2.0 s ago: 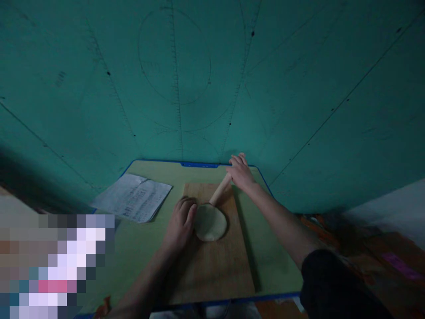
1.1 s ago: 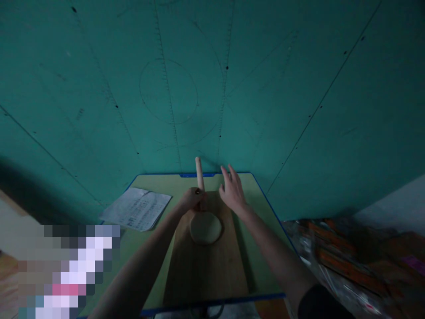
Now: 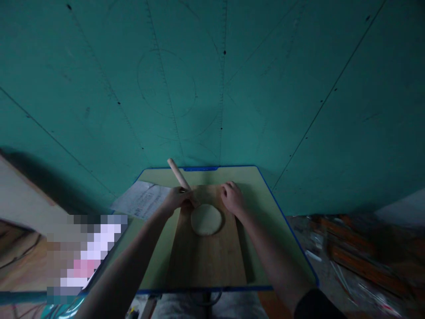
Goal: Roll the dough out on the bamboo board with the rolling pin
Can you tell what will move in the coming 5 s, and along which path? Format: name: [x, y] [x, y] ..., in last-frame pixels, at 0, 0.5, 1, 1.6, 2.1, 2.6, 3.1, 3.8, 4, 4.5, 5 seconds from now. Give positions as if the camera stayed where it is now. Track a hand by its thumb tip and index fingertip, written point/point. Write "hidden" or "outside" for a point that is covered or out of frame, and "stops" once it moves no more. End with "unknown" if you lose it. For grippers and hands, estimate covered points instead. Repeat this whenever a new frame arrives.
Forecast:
wooden rolling pin: [183, 183] [170, 191] [160, 197] [159, 206] [149, 220] [144, 234] [143, 227] [205, 251] [206, 248] [210, 241] [205, 232]
left hand: [195, 192]/[190, 193] [186, 198]/[181, 202] [181, 203]/[175, 207] [177, 210]/[172, 215] [174, 219]/[169, 225] [177, 231]/[170, 238] [173, 232]/[169, 237] [188, 265]/[200, 253] [194, 262]/[203, 251] [200, 254]/[214, 241] [197, 269]/[208, 249]
right hand: [224, 191]/[219, 189] [224, 191]/[219, 190] [225, 191]/[219, 189] [225, 191]/[219, 190] [225, 191]/[219, 190] [224, 191]/[219, 190] [224, 192]/[219, 189] [231, 217]/[227, 209] [229, 215]/[226, 209] [226, 201]/[223, 196] [203, 189]/[198, 186]

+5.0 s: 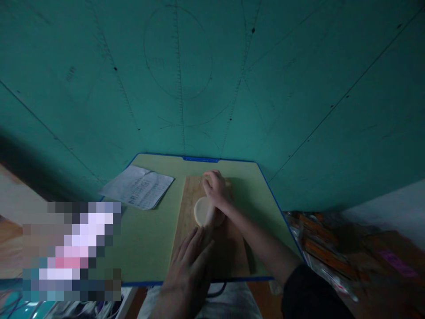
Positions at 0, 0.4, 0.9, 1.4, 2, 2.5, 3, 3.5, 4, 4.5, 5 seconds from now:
wooden rolling pin: [209, 224] [192, 222] [208, 224] [226, 221] [213, 223] [198, 232] [203, 234] [203, 235] [211, 225] [207, 218] [195, 205]
left hand: [202, 261]/[214, 242] [186, 260]/[197, 242] [216, 264]/[230, 252] [242, 257]/[251, 255] [178, 234]/[180, 222] [178, 235]/[180, 213] [178, 232]/[179, 213] [178, 231]/[178, 214] [180, 227]/[185, 215] [185, 228]/[190, 208] [176, 209]/[176, 196]
right hand: [206, 180]/[201, 176] [176, 172]/[172, 174] [223, 188]/[220, 184] [228, 206]/[222, 196] [200, 219]/[195, 194] [188, 258]/[174, 231] unknown

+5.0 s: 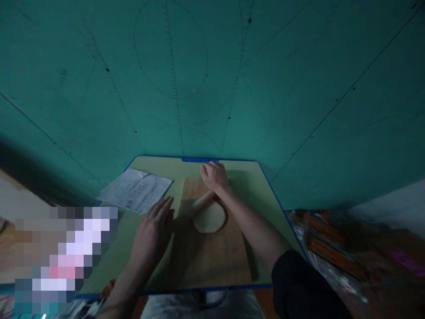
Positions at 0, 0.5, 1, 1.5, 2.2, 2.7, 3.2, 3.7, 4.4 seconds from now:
wooden rolling pin: [195, 208] [208, 222] [225, 218] [212, 226] [220, 231] [215, 229] [192, 225] [208, 225] [210, 223]
left hand: [174, 213]/[174, 200] [193, 234]/[193, 217] [218, 186]/[216, 185] [197, 195]/[198, 193] unknown
right hand: [202, 167]/[202, 172] [230, 214]/[225, 208] [239, 233]/[237, 215] [217, 271]/[209, 241] [214, 275]/[213, 243] [213, 268]/[210, 244] [177, 297]/[170, 269] [253, 253]/[243, 242] [235, 219]/[243, 195]

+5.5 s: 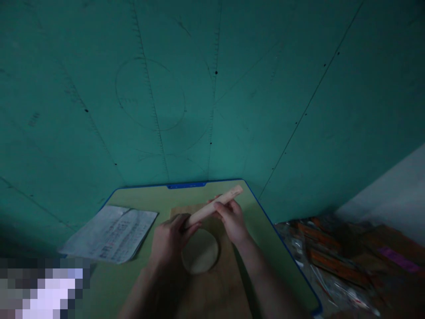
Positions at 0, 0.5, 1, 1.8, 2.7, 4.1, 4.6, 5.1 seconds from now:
wooden rolling pin: [207, 210] [196, 206] [195, 210] [200, 221] [208, 261] [195, 262] [195, 260] [190, 253]
left hand: [197, 223]/[192, 222] [166, 205]/[162, 205] [159, 205]/[163, 210] [171, 219]/[171, 227] [185, 229]/[186, 231] [182, 226]/[185, 222] [167, 247]/[168, 240] [165, 275]/[170, 256]
right hand: [214, 203]/[216, 198] [228, 193]/[223, 204] [224, 200]/[222, 198] [224, 204]/[224, 209] [231, 258]/[226, 265] outside/[193, 283] [217, 273]/[205, 256] [215, 240]/[213, 226]

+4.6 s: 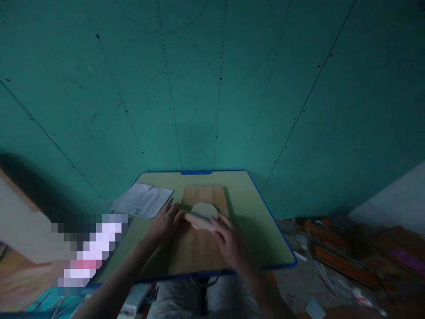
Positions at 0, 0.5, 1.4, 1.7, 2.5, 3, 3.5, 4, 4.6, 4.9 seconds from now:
wooden rolling pin: [201, 222] [198, 217] [177, 212] stops
left hand: [180, 212]/[181, 209] [179, 228]/[182, 218] [163, 231]/[165, 235] [161, 231]/[163, 237] stops
right hand: [217, 231]/[208, 218] [217, 211]/[216, 202] [221, 236]/[219, 217] [202, 231]/[199, 215] [190, 249]/[191, 223] [186, 242]/[190, 217] [203, 231]/[204, 214] [200, 243]/[196, 224] [192, 221]/[192, 213] [192, 223]/[188, 222]

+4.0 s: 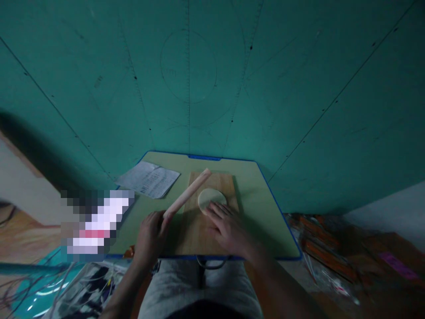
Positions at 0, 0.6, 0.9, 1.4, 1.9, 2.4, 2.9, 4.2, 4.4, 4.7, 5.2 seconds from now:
flat round of dough: [212, 201] [210, 198] [211, 199] [211, 198] [210, 197] [210, 198] [210, 197] [213, 193] stops
right hand: [207, 228]/[203, 208] [199, 206]/[200, 198] [200, 207]/[195, 206] [204, 206]/[203, 206] [207, 200]/[203, 200] [207, 210]/[204, 200] [210, 200]/[207, 199] [212, 192]/[210, 190] [213, 190]/[211, 190] [213, 189]/[211, 189] [217, 185]/[216, 188]

